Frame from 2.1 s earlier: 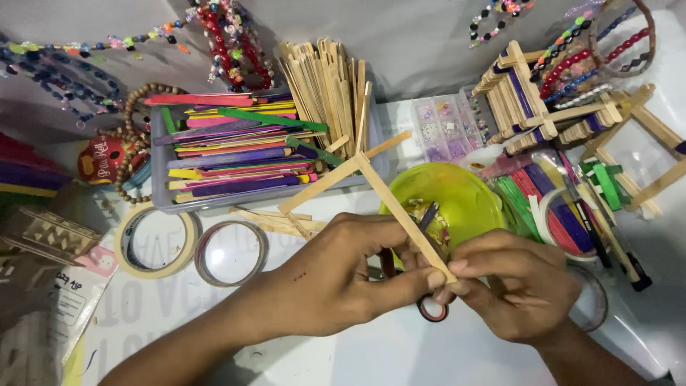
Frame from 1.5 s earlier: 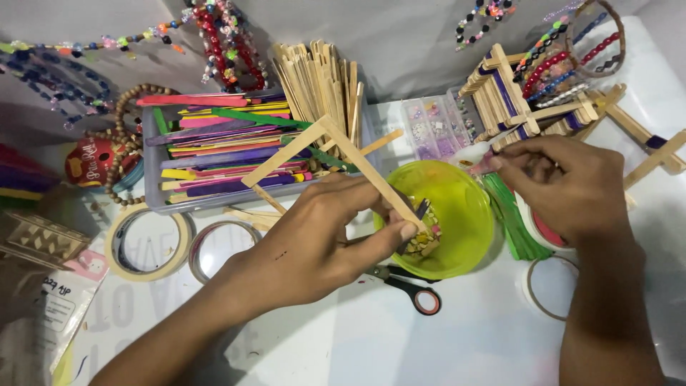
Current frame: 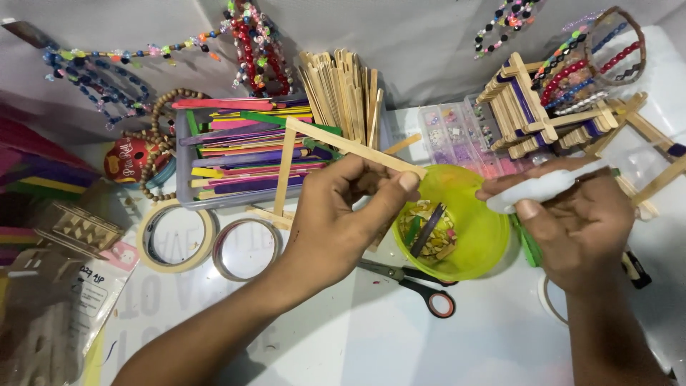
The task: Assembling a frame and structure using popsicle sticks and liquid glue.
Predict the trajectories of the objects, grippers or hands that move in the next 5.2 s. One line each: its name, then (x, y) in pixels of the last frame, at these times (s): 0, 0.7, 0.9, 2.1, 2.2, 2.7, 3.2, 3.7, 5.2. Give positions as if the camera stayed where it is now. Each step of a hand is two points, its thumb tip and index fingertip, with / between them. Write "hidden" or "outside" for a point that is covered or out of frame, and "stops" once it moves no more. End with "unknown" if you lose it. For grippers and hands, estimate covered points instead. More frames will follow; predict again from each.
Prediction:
square popsicle stick frame: (334, 150) (363, 180) (362, 180) (372, 206) (372, 206) (373, 206) (371, 193) stops
white glue bottle with long nozzle: (536, 189) (640, 205) (655, 196) (645, 230) (648, 246) (639, 247) (630, 248) (628, 254) (632, 262)
left hand: (408, 177)/(414, 182) (432, 242)/(438, 232) (432, 240)/(433, 233) (443, 257)/(436, 249) (443, 259)/(446, 249) (442, 261)/(444, 248) (439, 244)/(443, 229) stops
right hand: (522, 201)/(532, 177) (632, 233)/(627, 192) (677, 208)/(638, 182) (647, 218)/(631, 229) (626, 217)/(619, 234) (601, 256)/(584, 253) (573, 225)/(580, 243) (585, 232)/(589, 259) (582, 252)/(597, 272)

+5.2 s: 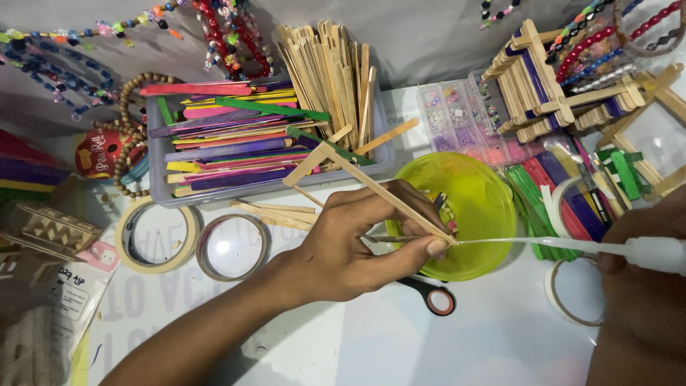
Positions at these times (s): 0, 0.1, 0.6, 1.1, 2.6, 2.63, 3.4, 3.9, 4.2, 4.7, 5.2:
square popsicle stick frame: (362, 183) (362, 183) (363, 183) (363, 182) (363, 179) (364, 179) (364, 174) (363, 169) (364, 163) (381, 222) (433, 269)
white glue bottle with long nozzle: (654, 253) (653, 253) (655, 255) (655, 255) hidden hidden (521, 144) (507, 144) stops
left hand: (439, 243)/(443, 227) (440, 243)/(444, 227) (440, 243)/(444, 228) (440, 243)/(445, 230) (439, 242)/(445, 233) (439, 241)/(444, 231) (437, 251)/(444, 232) (439, 250)/(446, 233) (441, 249)/(446, 234) (456, 277)/(467, 258) (464, 291)/(472, 284)
right hand: (597, 241)/(613, 263) (602, 244)/(612, 263) (600, 229)/(606, 263) (606, 231)/(613, 268) (634, 187)/(630, 204) (636, 178)/(636, 193) (510, 152)/(543, 149) (503, 151)/(528, 152) (508, 151)/(531, 153) (472, 283)/(479, 249) (473, 281)/(486, 276)

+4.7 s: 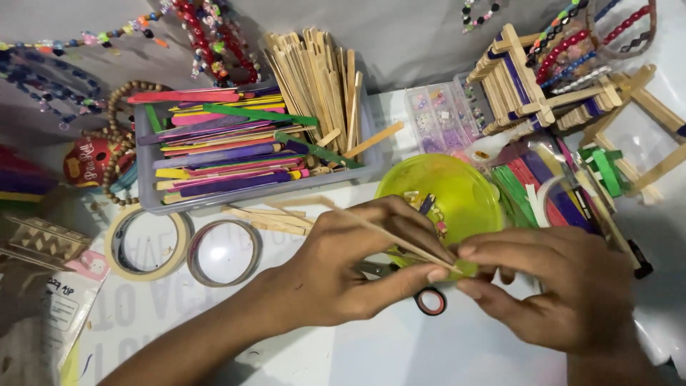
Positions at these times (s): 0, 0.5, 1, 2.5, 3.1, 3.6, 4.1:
square popsicle stick frame: (364, 224) (418, 269) (362, 284) (460, 160) (449, 172) (469, 162) (413, 213)
left hand: (438, 276)/(448, 258) (445, 289)/(453, 282) (442, 296)/(454, 278) (392, 220)/(391, 200) (356, 207)/(357, 172) (322, 215)/(322, 185) (278, 237)/(286, 217)
right hand: (458, 282)/(463, 248) (458, 280)/(470, 274) (462, 288)/(468, 271) (553, 184)/(552, 189) (538, 174)/(530, 184) (564, 170)/(553, 173) (490, 212)/(490, 206)

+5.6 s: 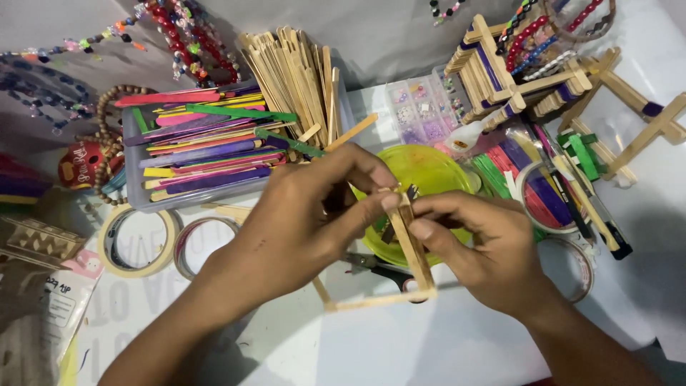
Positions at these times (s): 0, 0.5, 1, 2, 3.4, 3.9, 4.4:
square popsicle stick frame: (381, 268) (363, 210) (358, 216) (369, 200) (418, 180) (402, 173) (399, 176)
plain wooden popsicle stick: (407, 242) (393, 175) (389, 185) (398, 164) (416, 192) (402, 197) (400, 196)
left hand: (393, 199)/(389, 190) (327, 138)/(317, 132) (324, 131)/(322, 139) (336, 138)/(314, 134) (345, 204)/(343, 185) (328, 205)/(335, 193) (326, 206)/(332, 190)
right hand: (417, 225)/(411, 208) (424, 232)/(439, 191) (423, 235)/(436, 197) (445, 207)/(451, 179) (493, 188)/(504, 183) (474, 193)/(480, 192) (471, 195)/(481, 191)

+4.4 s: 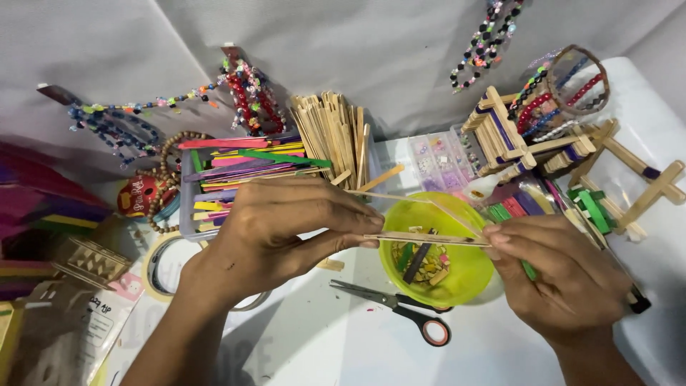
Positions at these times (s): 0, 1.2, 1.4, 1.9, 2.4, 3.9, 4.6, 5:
square popsicle stick frame: (427, 221) (410, 244) (410, 244) (405, 241) (403, 237) (444, 252) (439, 244) (440, 253)
plain wooden popsicle stick: (427, 239) (432, 230) (431, 229) (429, 223) (426, 224) (452, 268) (441, 258) (440, 254)
left hand: (367, 243)/(372, 230) (376, 218)/(365, 200) (377, 216)/(368, 197) (368, 211)/(354, 196) (369, 210)/(354, 196) (403, 268)/(412, 255) (377, 242)/(378, 229) (381, 236)/(382, 218)
right hand: (489, 242)/(498, 239) (474, 265)/(489, 256) (476, 267)/(492, 260) (479, 266)/(497, 249) (477, 264)/(489, 254) (481, 272)/(492, 256) (498, 269)/(508, 264) (482, 268)/(494, 267)

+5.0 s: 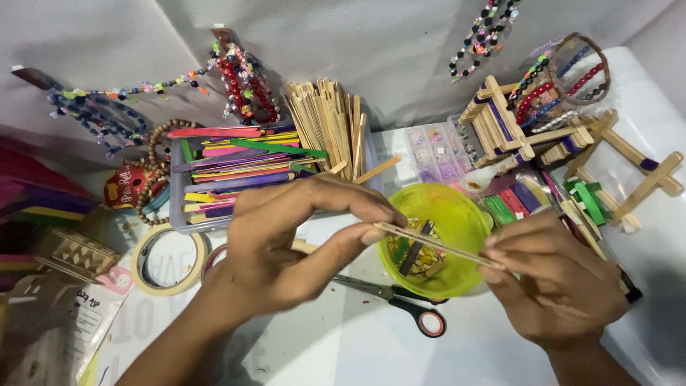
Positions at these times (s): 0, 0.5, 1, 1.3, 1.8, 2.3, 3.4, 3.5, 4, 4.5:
square popsicle stick frame: (439, 244) (390, 291) (400, 342) (395, 338) (388, 295) (396, 307) (404, 327) (402, 327) (396, 310) (390, 322)
white glue bottle with long nozzle: (479, 179) (479, 179) (479, 179) (476, 179) (502, 185) (559, 235) (591, 239) (595, 244) (600, 240) (595, 239)
plain wooden popsicle stick: (439, 246) (416, 286) (424, 344) (420, 344) (417, 297) (422, 323) (431, 334) (429, 334) (426, 316) (424, 323)
left hand: (381, 228)/(382, 209) (382, 250)/(385, 241) (404, 312)/(420, 304) (402, 314)/(419, 305) (382, 261)/(390, 244) (391, 285)/(405, 268) (412, 297)/(425, 288) (412, 295)/(424, 287) (408, 266)/(419, 251) (408, 275)/(412, 258)
right hand: (481, 260)/(493, 259) (555, 177)/(553, 162) (482, 200)/(499, 183) (477, 200)/(492, 188) (497, 199)/(507, 176) (579, 256)/(566, 219) (633, 247)/(597, 224) (636, 248)/(610, 226) (644, 240)/(611, 218) (640, 247)/(603, 222)

